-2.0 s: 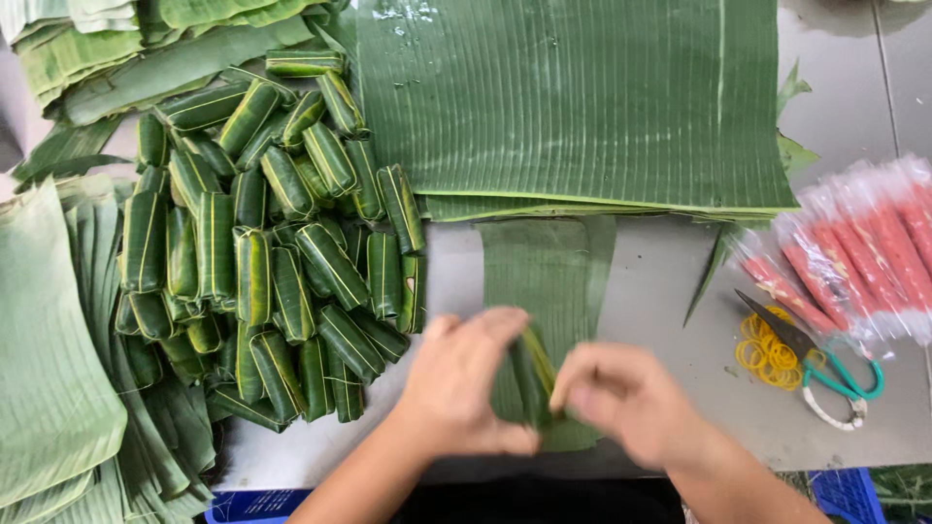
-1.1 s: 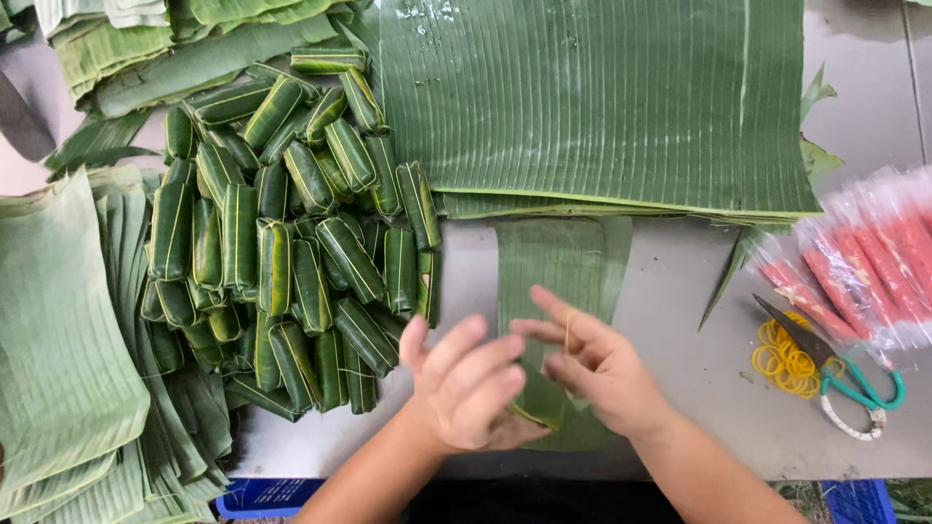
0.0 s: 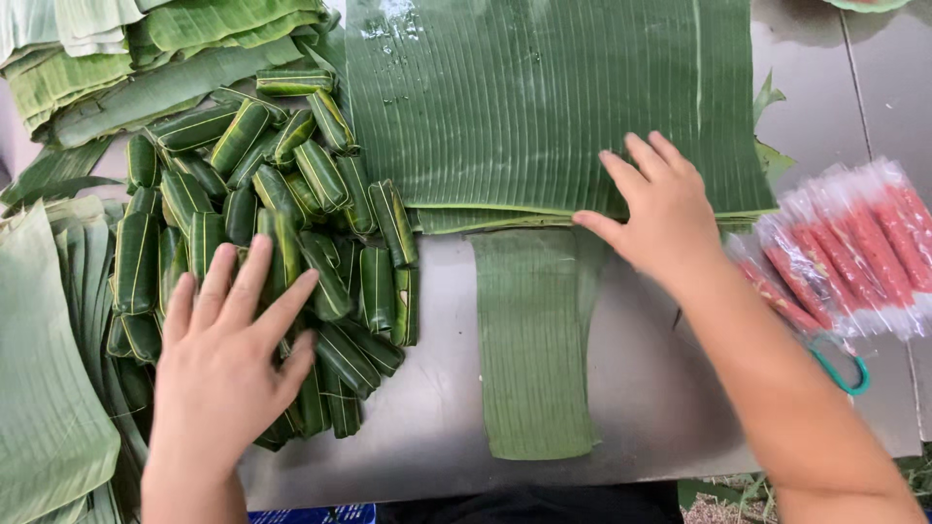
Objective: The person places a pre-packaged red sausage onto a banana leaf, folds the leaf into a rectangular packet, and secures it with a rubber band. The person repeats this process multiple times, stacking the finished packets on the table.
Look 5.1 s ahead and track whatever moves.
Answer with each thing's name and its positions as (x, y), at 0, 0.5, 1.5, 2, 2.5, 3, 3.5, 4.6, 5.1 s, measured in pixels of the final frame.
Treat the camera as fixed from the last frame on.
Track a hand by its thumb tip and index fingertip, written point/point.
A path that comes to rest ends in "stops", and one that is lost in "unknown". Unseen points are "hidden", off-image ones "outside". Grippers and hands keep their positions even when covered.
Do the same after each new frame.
banana leaf packet: (288, 250) (344, 242) stops
large banana leaf sheet: (553, 109) (547, 60) (550, 244) (525, 243) (487, 257) (467, 279) (493, 283) (457, 277) (251, 358)
left hand: (311, 331)/(305, 260) (487, 340)/(520, 338) (396, 250)/(457, 230) (401, 281)/(410, 263) (331, 267)/(356, 244) (387, 265)/(416, 252) (428, 277)/(438, 254) (412, 293)/(427, 263) unknown
right hand: (583, 215)/(604, 173) (702, 100)/(702, 102) (609, 366)/(622, 315) (591, 337)/(566, 312) (605, 371)/(595, 378) (598, 373)/(586, 398) (595, 329)/(581, 336) (611, 315)/(568, 330) (915, 360)/(914, 389)

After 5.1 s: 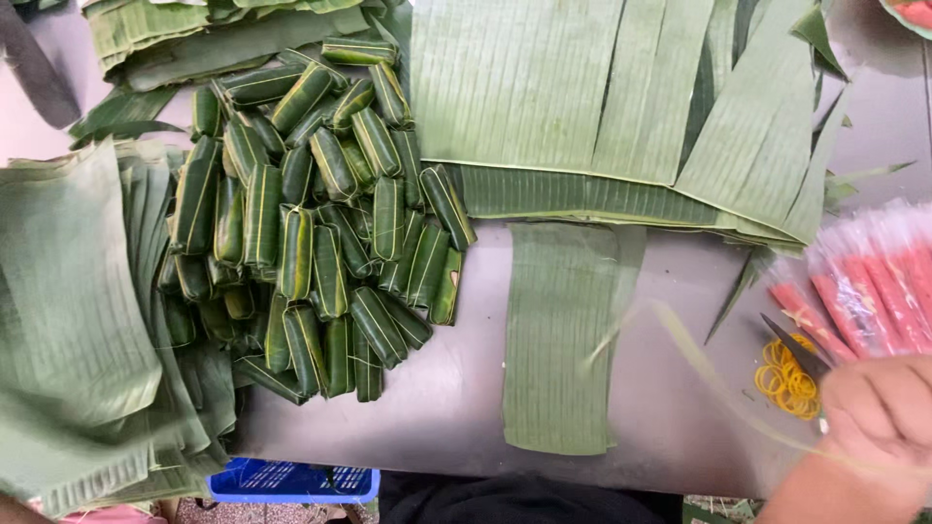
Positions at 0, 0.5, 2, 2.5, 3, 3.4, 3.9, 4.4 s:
large banana leaf sheet: (351, 303) (102, 367) (397, 187) (459, 221) (430, 158) hidden hidden hidden
split banana leaf sheet: (517, 80) (517, 80) (517, 80) (568, 99) (573, 205) (268, 283) (596, 296) (585, 451)
pale banana leaf piece: hidden hidden hidden hidden hidden (610, 70) (533, 106) (533, 106)
right hand: outside (839, 474)/(771, 502) (541, 186)/(550, 123) (674, 208)/(660, 193) (682, 245)/(663, 222) (693, 131)/(680, 91) (620, 274)/(609, 252) (600, 394)/(627, 384)

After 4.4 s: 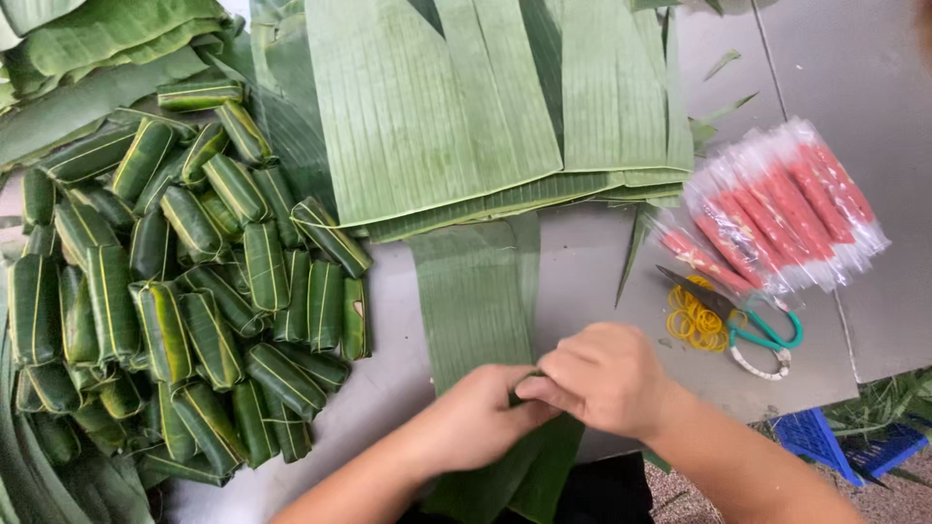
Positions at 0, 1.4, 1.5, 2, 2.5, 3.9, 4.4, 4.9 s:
split banana leaf sheet: (510, 458) (473, 310) (473, 310) (473, 310) (473, 310) (462, 327) (462, 309) (457, 298)
banana leaf wrapper: (473, 306) (473, 306) (473, 306) (473, 306) (473, 306) (473, 306) (473, 306) (479, 364)
plastic-wrapped red sausage: (703, 262) (489, 334) (497, 337) (483, 342) (476, 352) hidden hidden hidden
left hand: (550, 408)/(557, 402) (498, 355)/(501, 346) (494, 351)/(493, 344) (478, 339)/(481, 331) (466, 361)/(461, 341) (470, 397)/(464, 367) (467, 355)/(463, 332) (472, 475)/(475, 437)
right hand: (526, 391)/(549, 373) (526, 340)/(513, 335) (529, 335)/(519, 332) (519, 349)/(498, 346) (525, 362)/(499, 348) (501, 387)/(487, 358) (488, 347)/(477, 319) (480, 326)/(470, 290)

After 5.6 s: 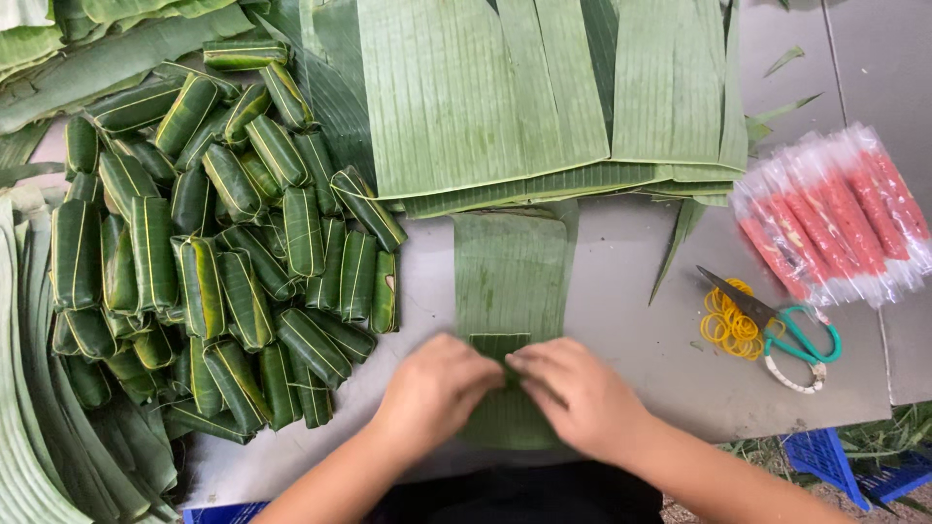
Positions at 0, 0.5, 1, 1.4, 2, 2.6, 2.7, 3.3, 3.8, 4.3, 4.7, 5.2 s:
banana leaf wrapper: (510, 327) (514, 317) (500, 332) (485, 313) (466, 287) (498, 325) (508, 334) (480, 340) (467, 334) (482, 338) (492, 341) (547, 354)
left hand: (491, 385)/(492, 369) (497, 366)/(500, 341) (499, 350)/(495, 330) (495, 342)/(495, 313) (489, 318)/(483, 284) (532, 338)/(528, 294) (538, 352)/(541, 315) (526, 358)/(513, 286) (519, 396)/(516, 305) (508, 389)/(553, 348) (528, 418)/(516, 310) (525, 406)/(547, 353)
right hand: (522, 394)/(517, 359) (514, 378)/(506, 341) (517, 362)/(515, 323) (515, 341)/(511, 305) (515, 317)/(501, 292) (555, 318)/(545, 273) (561, 323)/(534, 286) (523, 412)/(507, 337) (526, 393)/(510, 328) (519, 388)/(513, 379) (543, 375)/(534, 326) (562, 381)/(545, 367)

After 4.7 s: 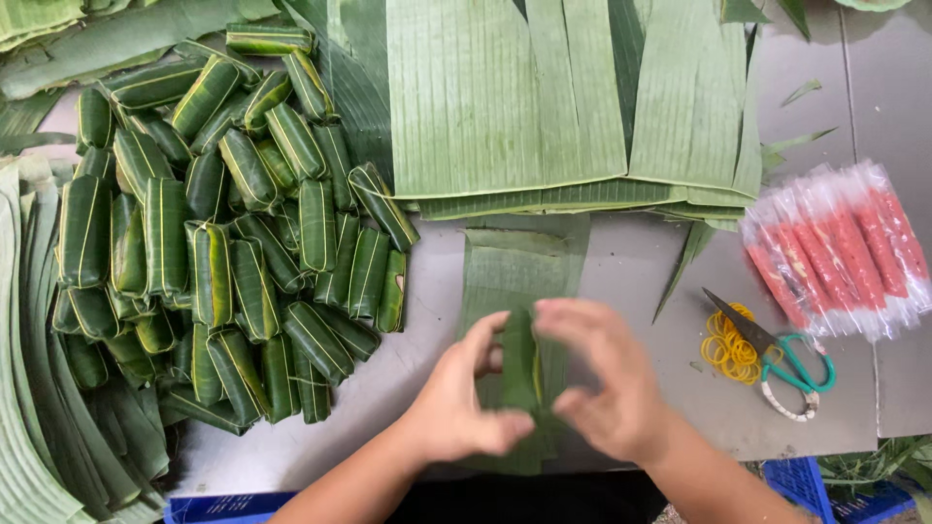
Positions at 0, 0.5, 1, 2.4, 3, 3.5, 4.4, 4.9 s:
banana leaf wrapper: (520, 364) (546, 387) (575, 411) (483, 346) (486, 382) (493, 358) (277, 246) (283, 253)
pale banana leaf piece: (465, 96) (465, 96) (465, 96) (465, 96) (465, 96) (465, 96) (465, 96) (414, 184)
yellow rubber band: hidden hidden hidden (473, 346) (479, 388) (476, 359) hidden hidden
left hand: (529, 433)/(520, 323) (523, 420)/(551, 370) (572, 471)/(564, 353) (491, 410)/(466, 290) (524, 399)/(442, 329) (520, 409)/(469, 302) (306, 346)/(302, 284) (391, 231)/(421, 214)
right hand: (547, 392)/(540, 342) (563, 398)/(545, 382) (658, 363)/(651, 336) (515, 424)/(527, 429) (585, 349)/(532, 334) (512, 419)/(495, 357) (474, 207)/(477, 171) (485, 269)/(460, 275)

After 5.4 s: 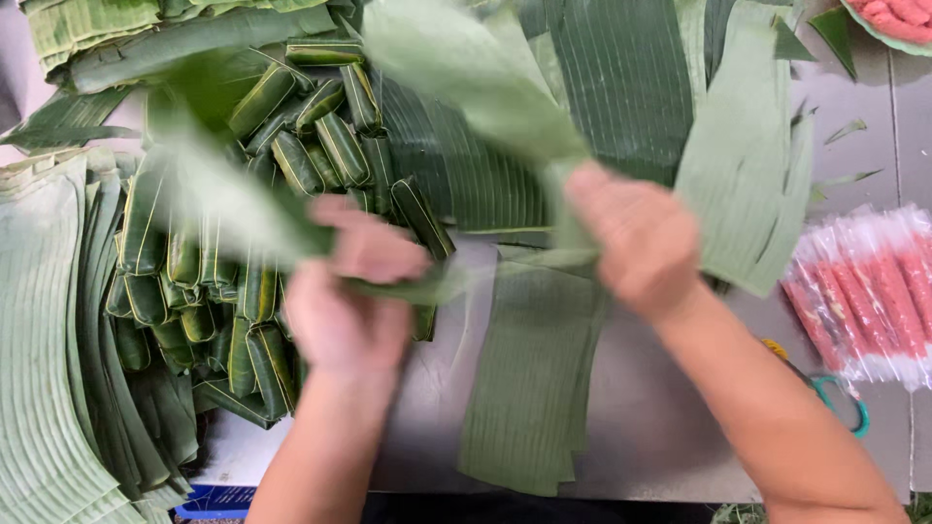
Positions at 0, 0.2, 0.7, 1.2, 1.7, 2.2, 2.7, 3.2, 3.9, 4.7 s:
plastic-wrapped red sausage: (813, 323) (813, 323) (813, 323) (813, 323) (813, 323) (813, 323) (813, 323) (820, 304) (827, 286) (537, 373)
pale banana leaf piece: (240, 196) (159, 197) (257, 158) (398, 280) (544, 406) (536, 491) (519, 401) (536, 372) (540, 343) (540, 332)
left hand: (320, 236)/(330, 226) (298, 197)/(298, 173) (327, 214)/(351, 199) unknown
right hand: (617, 205)/(592, 168) (705, 147)/(709, 106) (629, 196)/(603, 166) (516, 245)/(506, 200) (648, 371)/(594, 370) (534, 437)/(565, 415) (550, 273)/(557, 265) (781, 259)/(803, 259) (806, 308)/(822, 315) (575, 382)/(593, 394)

